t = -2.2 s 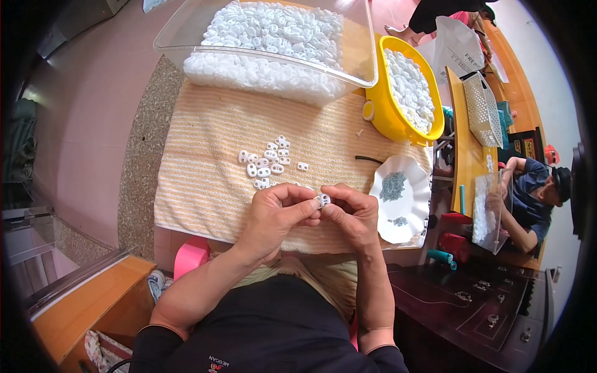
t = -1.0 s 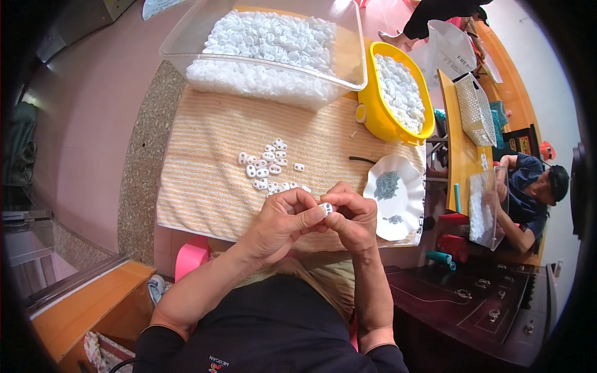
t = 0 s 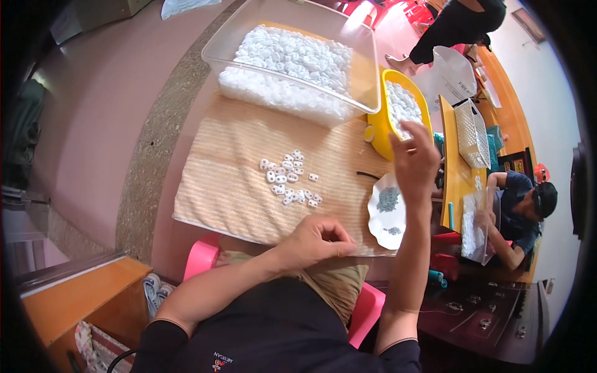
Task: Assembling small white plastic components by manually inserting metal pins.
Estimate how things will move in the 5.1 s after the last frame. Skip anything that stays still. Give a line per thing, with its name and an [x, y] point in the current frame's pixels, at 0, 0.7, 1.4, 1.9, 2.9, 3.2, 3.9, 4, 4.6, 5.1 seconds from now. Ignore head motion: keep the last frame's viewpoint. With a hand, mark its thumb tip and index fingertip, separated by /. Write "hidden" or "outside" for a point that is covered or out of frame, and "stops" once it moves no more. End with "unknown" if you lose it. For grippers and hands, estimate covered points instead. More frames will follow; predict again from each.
tiny metal pin: hidden hidden hidden hidden hidden hidden [388, 222] [389, 222] [383, 226] [350, 230]
left hand: [352, 247]/[349, 246] [349, 293]/[347, 288] [348, 284]/[345, 281] [333, 210]/[334, 222] [340, 234]/[344, 227] [339, 234]/[342, 227] [338, 233]/[340, 227] [339, 234]/[341, 227] [343, 241]/[347, 236] [348, 239]/[349, 240]
right hand: [393, 139]/[399, 128] [293, 204]/[295, 194] [301, 203]/[301, 198] [340, 223]/[345, 217] [391, 231]/[391, 222] [388, 229]/[388, 223] [390, 227]/[389, 220] [392, 227]/[390, 218] [386, 226]/[384, 224] [354, 234]/[352, 230]

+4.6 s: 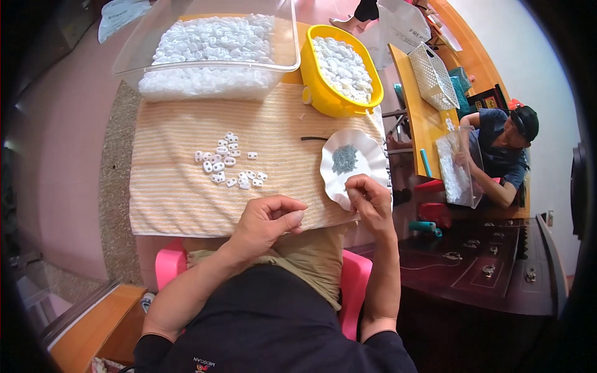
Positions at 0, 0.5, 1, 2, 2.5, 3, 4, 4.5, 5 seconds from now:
tiny metal pin: [347, 189] [305, 202] [303, 205] [297, 200] [290, 192] [288, 188] hidden hidden hidden
left hand: [300, 215]/[304, 209] [303, 212]/[306, 213] [300, 211]/[300, 211] [294, 205]/[290, 202] [285, 196]/[283, 199] [284, 196]/[282, 196] [287, 200]/[287, 193] [287, 196]/[289, 188] [288, 196]/[290, 189]
right hand: [350, 189]/[347, 187] [311, 205]/[309, 201] [308, 207]/[305, 205] [303, 203]/[299, 200] [305, 184]/[303, 188] [297, 160]/[296, 157] [363, 227]/[363, 221] unknown

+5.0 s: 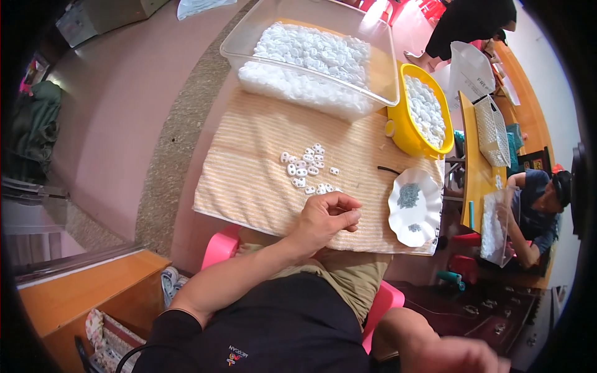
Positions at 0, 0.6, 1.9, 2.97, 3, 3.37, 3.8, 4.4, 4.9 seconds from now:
small white plastic insert: hidden [357, 211] [359, 217] [358, 218] [358, 218] [359, 218] [358, 221] [363, 220] [379, 242]
left hand: [359, 216]/[362, 210] [353, 212]/[357, 205] [355, 217]/[359, 212] [355, 219]/[358, 214] [355, 219]/[358, 214] [356, 220]/[359, 214] [357, 223]/[360, 217] [359, 220]/[363, 215] [373, 244]/[379, 238]
right hand: outside [371, 215]/[368, 214] [366, 217]/[360, 217] [363, 218]/[361, 217] [363, 218]/[362, 217] [363, 218]/[361, 217] [363, 221]/[361, 220] [379, 214]/[374, 213] [326, 182]/[325, 175]

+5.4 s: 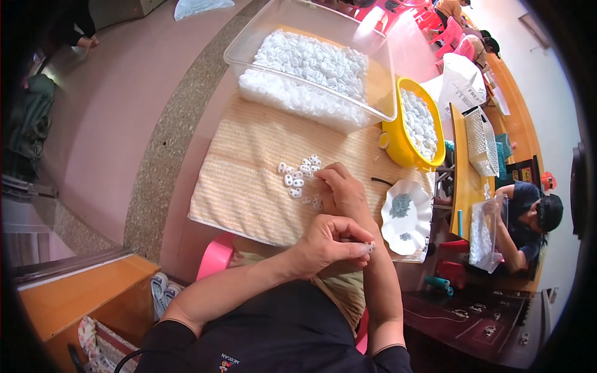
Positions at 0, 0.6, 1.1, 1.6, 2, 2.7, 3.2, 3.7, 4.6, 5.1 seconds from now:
small white plastic insert: [370, 246] [352, 220] [348, 218] [347, 218] [347, 216] [342, 212] [342, 211] [340, 211] [341, 214] [342, 217]
white oval two-hole plastic shell: [332, 192] [359, 206] [359, 211] [359, 212] [351, 217] [348, 218] [346, 217] [345, 218] [350, 219] [350, 218]
left hand: [366, 248]/[371, 242] [346, 221]/[351, 215] [343, 219]/[347, 213] [342, 218]/[346, 212] [341, 216]/[344, 210] [338, 211]/[340, 205] [336, 210]/[340, 204] [335, 210]/[339, 204] [338, 213]/[340, 209] [339, 217]/[342, 212]
right hand: [323, 182]/[322, 177] [363, 207]/[358, 200] [358, 215]/[356, 205] [360, 212]/[357, 205] [351, 217]/[352, 215] [346, 223]/[345, 213] [345, 223]/[344, 214] [342, 224]/[341, 211] [348, 226]/[346, 214] [349, 223]/[349, 211]

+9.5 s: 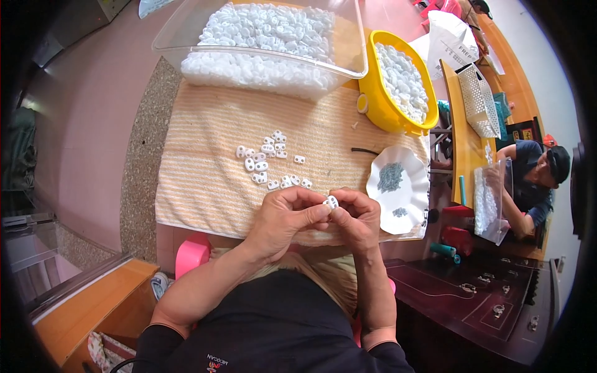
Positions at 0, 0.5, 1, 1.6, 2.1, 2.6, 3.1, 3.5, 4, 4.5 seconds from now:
white oval two-hole plastic shell: [332, 201] [335, 211] [337, 219] [339, 211] hidden hidden hidden hidden hidden hidden
left hand: [324, 208]/[325, 202] [329, 216]/[324, 215] [332, 222]/[330, 221] [329, 213]/[329, 213] [334, 216]/[335, 216] [347, 238]/[345, 237] [347, 238]/[346, 236] [338, 219]/[335, 218] [336, 214]/[332, 215] [332, 210]/[329, 212]
right hand: [330, 210]/[330, 196] [328, 221]/[329, 204] [331, 229]/[335, 212] [333, 217]/[332, 207] [428, 107]/[432, 94] [344, 176]/[344, 166] [336, 176]/[338, 175] [337, 176]/[340, 177] [337, 176]/[334, 175] [335, 177]/[333, 173]

